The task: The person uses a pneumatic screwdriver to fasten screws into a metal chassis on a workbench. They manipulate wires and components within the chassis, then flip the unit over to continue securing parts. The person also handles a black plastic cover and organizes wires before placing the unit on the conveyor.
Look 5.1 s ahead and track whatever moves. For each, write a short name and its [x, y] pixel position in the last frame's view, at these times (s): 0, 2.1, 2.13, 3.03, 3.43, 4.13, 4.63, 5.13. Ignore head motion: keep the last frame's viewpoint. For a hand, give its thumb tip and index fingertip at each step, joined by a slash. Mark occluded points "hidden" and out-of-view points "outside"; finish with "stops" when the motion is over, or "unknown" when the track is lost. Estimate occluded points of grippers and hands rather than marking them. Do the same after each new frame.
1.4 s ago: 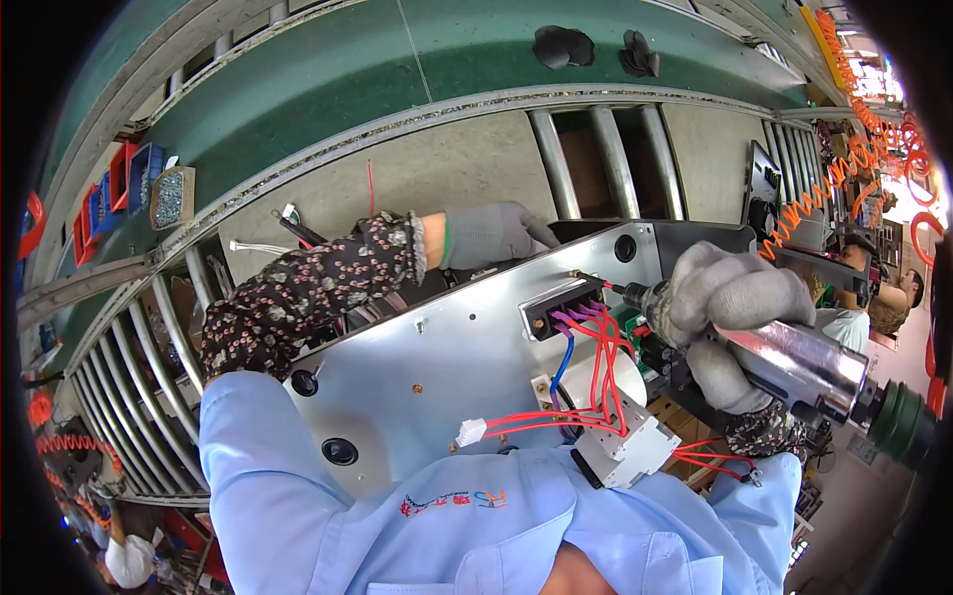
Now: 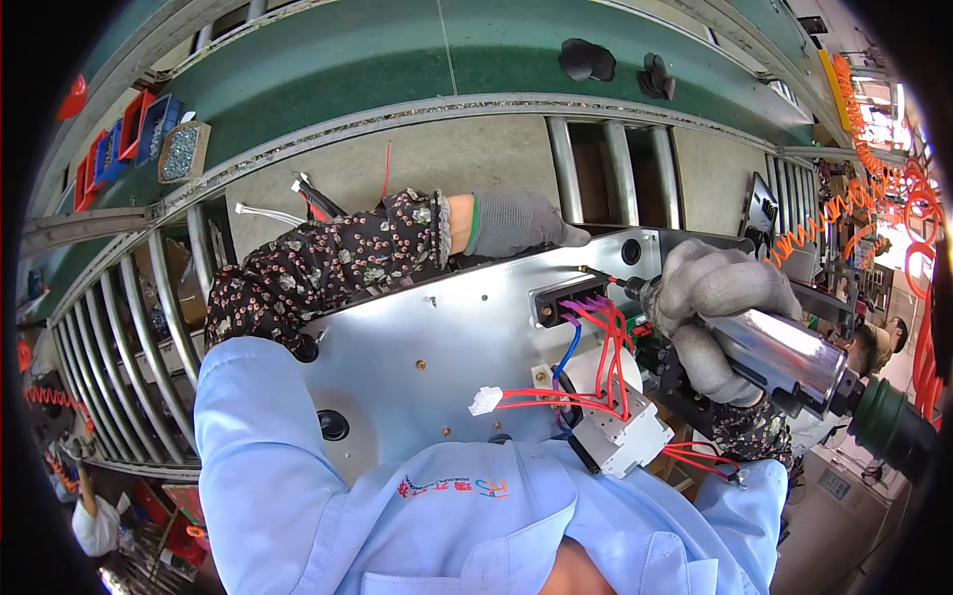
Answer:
pneumatic screwdriver: [774, 351] [798, 260] [798, 259] [791, 305] [780, 323] [772, 333] [779, 319] [772, 320]
left hand: [584, 245]/[551, 250] [542, 262]/[555, 263] [543, 261]/[554, 265] [545, 265]/[564, 265] [561, 262]/[570, 266] [568, 238]/[569, 255] [573, 246]/[564, 269] [570, 244]/[563, 249]
right hand: [682, 331]/[710, 297] [835, 334]/[762, 187] [834, 331]/[763, 187] [707, 273]/[765, 185] [834, 462]/[840, 211] [693, 374]/[756, 287] [677, 307]/[715, 264] [683, 310]/[717, 261]

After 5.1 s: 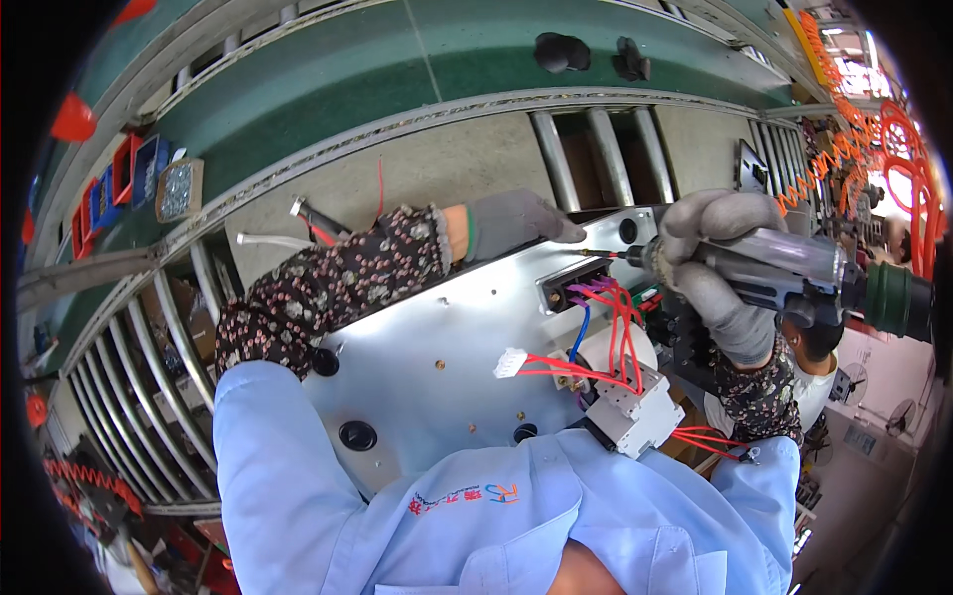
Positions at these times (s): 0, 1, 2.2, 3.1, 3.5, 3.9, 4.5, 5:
pneumatic screwdriver: [774, 271] [798, 223] [807, 248] [651, 257] [605, 322] [617, 399] [692, 354] [701, 353]
metal chassis with wired components: [491, 335] [466, 364] [466, 364] [484, 353] [482, 351] [483, 336] [486, 345] [477, 356]
left hand: [573, 232]/[566, 238] [423, 158]/[461, 187] [427, 168]/[458, 183] [481, 242]/[510, 259] [484, 234]/[510, 246] [481, 240]/[504, 248] [470, 226]/[494, 232] [468, 235]/[480, 234]
right hand: [690, 274]/[715, 224] [792, 274]/[878, 116] [809, 332]/[896, 265] [573, 317]/[593, 176] [526, 353]/[544, 252] [526, 380]/[535, 351] [594, 359]/[644, 313] [616, 383]/[654, 322]

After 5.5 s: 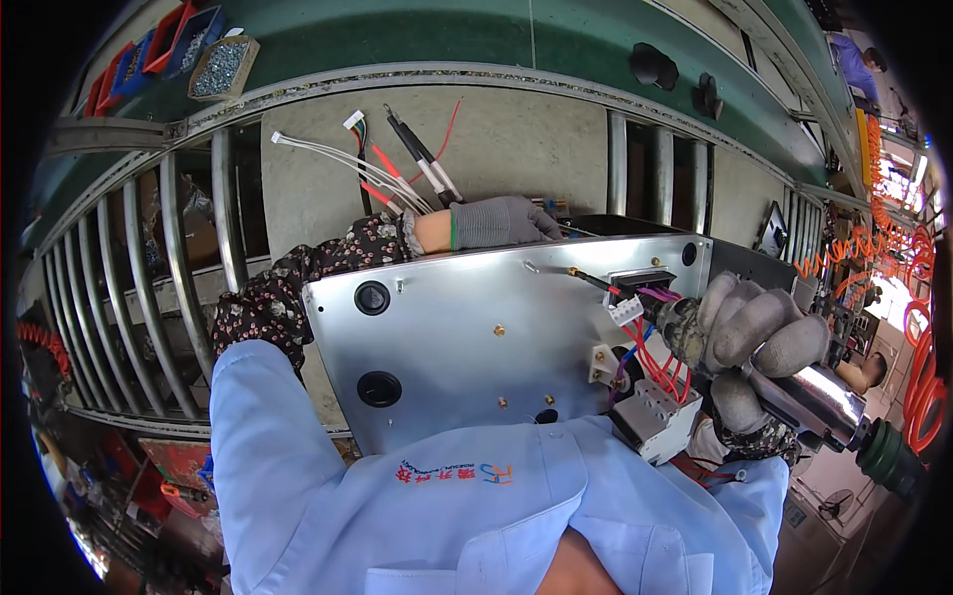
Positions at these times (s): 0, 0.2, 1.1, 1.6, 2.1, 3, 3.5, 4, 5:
pneumatic screwdriver: [789, 390] [789, 399] [801, 357] [791, 387] [791, 393] [805, 191] [825, 111] [833, 384] [723, 496]
metal chassis with wired components: [521, 330] [523, 332] [521, 337] [523, 334] [526, 331] [489, 336] stops
left hand: [548, 254]/[554, 254] [551, 256]/[555, 258] [561, 248]/[546, 253] [552, 245]/[545, 252] [542, 236]/[540, 243] [248, 304]/[248, 283] [231, 428]/[221, 430] [223, 436]/[217, 433] [540, 464]/[552, 444]
right hand: [716, 411]/[767, 376] [711, 415]/[763, 382] [725, 363]/[772, 307] [688, 392]/[744, 334] [728, 402]/[742, 344] [764, 184]/[752, 99] [749, 92]/[744, 46] [848, 387]/[866, 352] [713, 501]/[741, 481]

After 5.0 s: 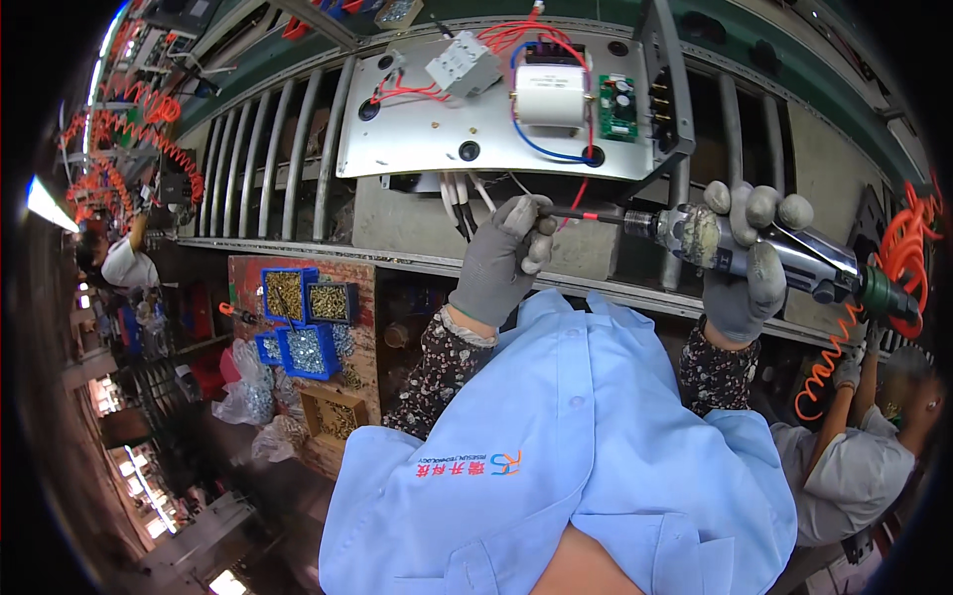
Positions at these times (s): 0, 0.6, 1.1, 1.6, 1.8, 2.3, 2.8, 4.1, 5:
pneumatic screwdriver: [774, 256] [781, 265] [765, 243] [762, 221] [766, 219] [785, 225] [792, 236] [744, 115] [768, 71]
metal chassis with wired components: [514, 119] [514, 119] [514, 119] [520, 117] [520, 121] [508, 119] [508, 119] [526, 150] [525, 153]
left hand: [520, 204]/[543, 204] [585, 227]/[587, 243] [568, 184]/[577, 200] [560, 193]/[559, 201] [562, 196]/[558, 206] [583, 206]/[591, 207] [596, 196]/[601, 218] [572, 62]/[574, 61] [560, 75]/[555, 83]
right hand: [759, 266]/[790, 211] [775, 276]/[792, 239] [774, 233]/[776, 216] [762, 206]/[764, 191] [763, 206]/[765, 189] [795, 224]/[800, 197] [790, 241]/[805, 202] [742, 100]/[742, 92] [739, 40]/[740, 37]

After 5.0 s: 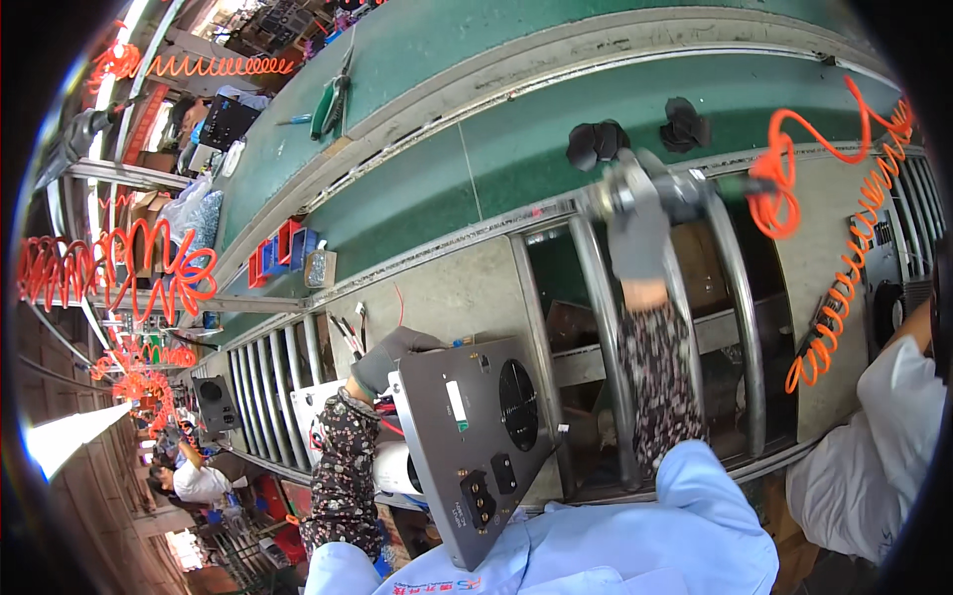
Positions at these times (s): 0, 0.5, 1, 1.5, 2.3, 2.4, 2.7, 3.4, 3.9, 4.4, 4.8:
pneumatic screwdriver: [667, 193] [517, 152] hidden hidden hidden hidden hidden hidden hidden hidden hidden
metal chassis with wired components: [447, 431] [443, 457] [429, 408] [421, 392] stops
thin black wire with white connector: [560, 436] [560, 436] [560, 436] [582, 432] [519, 520] [507, 546] [510, 447] [513, 432] [516, 427] [493, 451] [504, 427]
left hand: [439, 365]/[444, 361] [446, 376]/[447, 377] [436, 322]/[440, 313] [405, 431]/[413, 413] [521, 428]/[519, 416] [515, 425]/[518, 419] [512, 410]/[511, 404] [499, 422]/[499, 414] [506, 415]/[506, 405] [475, 465]/[480, 459] [484, 436]/[486, 426]
right hand: [616, 176]/[618, 162] [495, 152]/[500, 155] [625, 326]/[613, 325] [642, 403]/[633, 399] [608, 490]/[602, 456] [579, 508]/[577, 476] [512, 446]/[511, 435] [522, 414]/[523, 400] [513, 420]/[516, 402] [513, 440]/[515, 423] [511, 432]/[513, 422]

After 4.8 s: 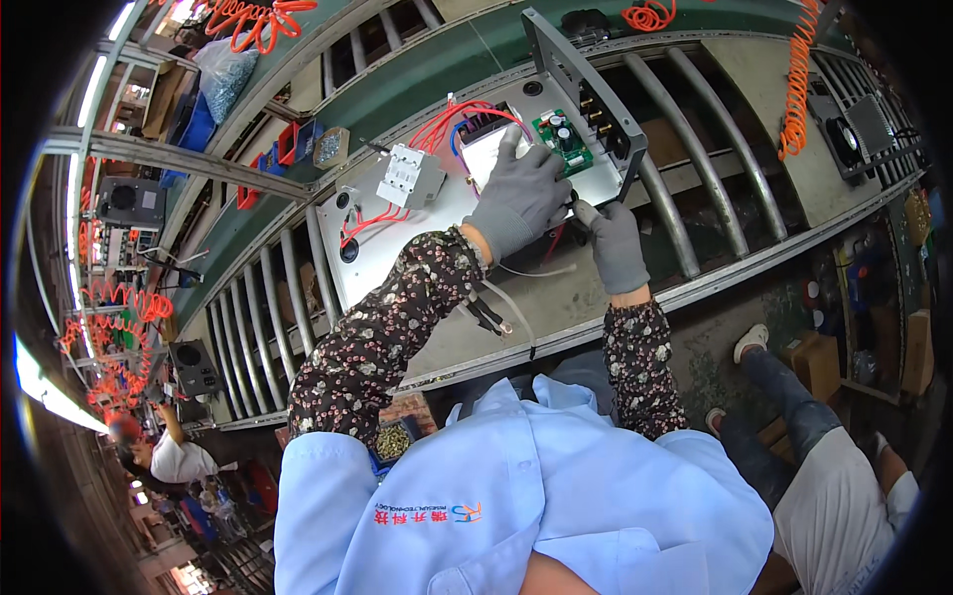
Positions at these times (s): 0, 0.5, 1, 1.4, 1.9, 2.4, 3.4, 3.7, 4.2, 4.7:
thin black wire with white connector: [572, 202] [566, 195] [560, 189] [555, 177] [530, 155] [530, 155] hidden hidden hidden hidden
white sleeved cable: [515, 308] [515, 308] [515, 308] [515, 308] [503, 325] [501, 300] [618, 172] [687, 183] [699, 223] [725, 215]
black sleeved cable: hidden hidden hidden hidden hidden hidden [326, 262] [375, 221] [411, 197] [356, 217]
left hand: [556, 205]/[557, 192] [554, 202]/[554, 190] [559, 186]/[561, 176] [565, 205]/[566, 172] [470, 272]/[465, 248] [478, 250]/[463, 225] [363, 310]/[369, 308] [414, 247]/[409, 232] [454, 223]/[462, 217] [341, 210]/[339, 200]
right hand: [580, 207]/[576, 205] [567, 230]/[569, 216] [572, 202]/[574, 195] [574, 256]/[564, 254] [515, 299]/[505, 284] [493, 247]/[489, 244] [670, 112]/[656, 116] [721, 138]/[716, 144] [740, 204]/[729, 208] [767, 211]/[755, 211]

